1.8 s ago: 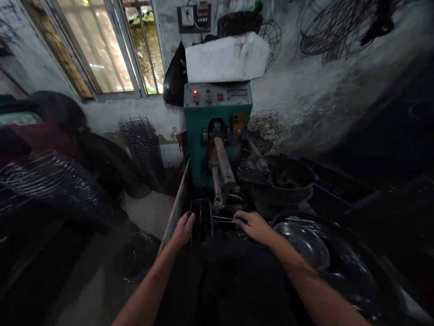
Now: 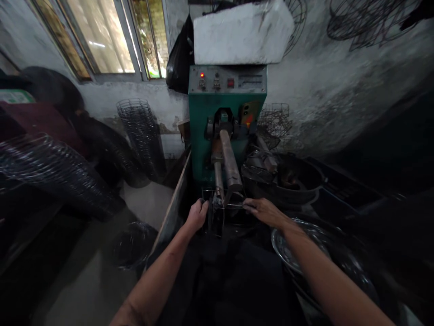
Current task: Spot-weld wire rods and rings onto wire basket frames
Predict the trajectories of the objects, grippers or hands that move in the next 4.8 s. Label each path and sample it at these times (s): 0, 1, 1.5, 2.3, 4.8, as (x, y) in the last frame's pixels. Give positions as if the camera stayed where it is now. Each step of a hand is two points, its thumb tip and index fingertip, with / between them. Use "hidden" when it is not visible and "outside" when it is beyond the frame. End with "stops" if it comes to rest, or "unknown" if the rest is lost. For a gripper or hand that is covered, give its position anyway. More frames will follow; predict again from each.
wire basket frame: (223, 212) (224, 215) (224, 216) (224, 212) (196, 230)
right hand: (245, 207)/(243, 210) (248, 212)/(246, 208) (248, 210)/(242, 205) (238, 206)/(239, 208) (234, 224)/(226, 220)

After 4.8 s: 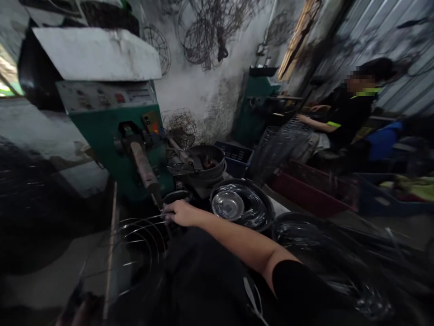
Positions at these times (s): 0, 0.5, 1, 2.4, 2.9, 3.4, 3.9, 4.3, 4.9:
wire basket frame: (132, 254) (159, 252) (153, 247) (162, 218) (163, 216) (162, 216) (169, 215) (164, 219) (162, 219)
right hand: (168, 222)/(162, 223) (178, 235)/(176, 237) (171, 232)/(171, 235) (173, 205)/(173, 210) (177, 203)/(172, 207) (176, 203)/(174, 204) (191, 194)/(184, 189) (185, 205)/(178, 203) (175, 206)/(174, 207)

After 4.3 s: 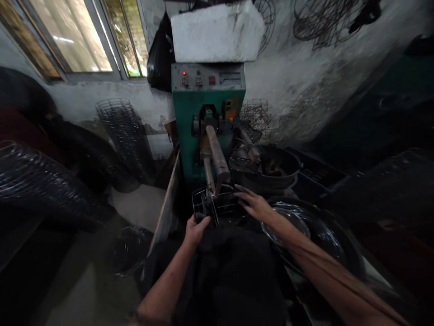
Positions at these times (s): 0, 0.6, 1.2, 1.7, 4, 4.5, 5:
wire basket frame: (217, 206) (216, 205) (216, 200) (216, 199) hidden hidden (252, 215)
left hand: (210, 218)/(205, 221) (211, 212)/(205, 218) (212, 205)/(207, 211) (211, 205)/(207, 211) unknown
right hand: (242, 203)/(234, 197) (233, 199)/(230, 200) (232, 194)/(231, 197) (233, 193)/(229, 191) unknown

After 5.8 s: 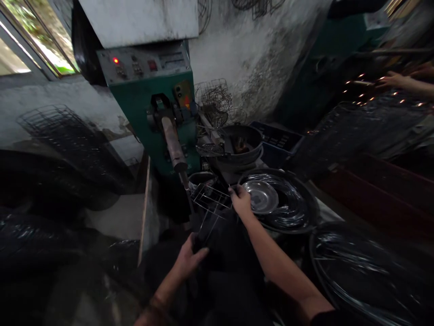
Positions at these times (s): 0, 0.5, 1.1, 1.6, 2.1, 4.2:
wire basket frame: (212, 210) (213, 207) (208, 199) (203, 195) (201, 194) (198, 189)
left hand: (204, 245)/(202, 239) (201, 235)/(202, 235) (196, 214)/(195, 215) (191, 210)/(191, 209) (190, 208)/(191, 206) (180, 193)/(180, 193)
right hand: (231, 189)/(229, 192) (239, 189)/(236, 190) (204, 206)/(205, 210) (196, 199)/(198, 206) (195, 198)/(200, 205) (179, 192)/(183, 194)

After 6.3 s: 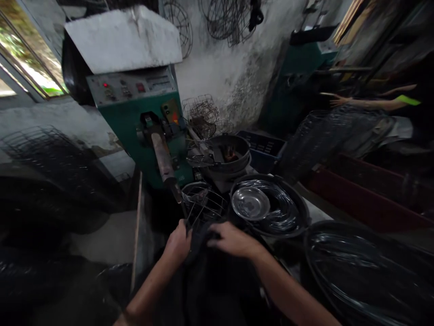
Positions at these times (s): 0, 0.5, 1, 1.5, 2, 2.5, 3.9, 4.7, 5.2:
wire basket frame: (203, 212) (199, 212) (202, 207) (207, 204) (198, 204) (195, 201) (191, 200) (191, 199) (189, 210)
left hand: (190, 229)/(189, 226) (186, 241)/(185, 233) (189, 229)/(188, 228) (198, 222)/(198, 220) (188, 222)/(189, 221) (184, 220)/(185, 220) (177, 212)/(177, 212) (172, 207)/(172, 207) (158, 211)/(161, 217)

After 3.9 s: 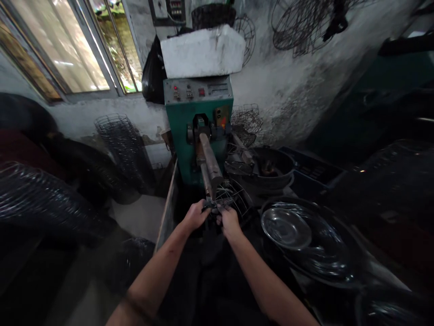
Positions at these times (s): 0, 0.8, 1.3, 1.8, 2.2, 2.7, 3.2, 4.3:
wire basket frame: (226, 201) (225, 200) (222, 210) (217, 215) (197, 227) (186, 262) (204, 255) (212, 257)
left hand: (210, 208)/(210, 208) (207, 202)/(205, 202) (194, 202)/(194, 208) (211, 215)/(210, 218) (185, 221)/(187, 220) (170, 208)/(174, 207) (198, 203)/(197, 206) (204, 201)/(204, 204)
right hand: (215, 203)/(218, 205) (214, 213)/(215, 212) (215, 226)/(215, 226) (214, 217)/(212, 220) (212, 213)/(212, 215) (210, 218)/(200, 204) (231, 214)/(223, 207) (236, 209)/(228, 205)

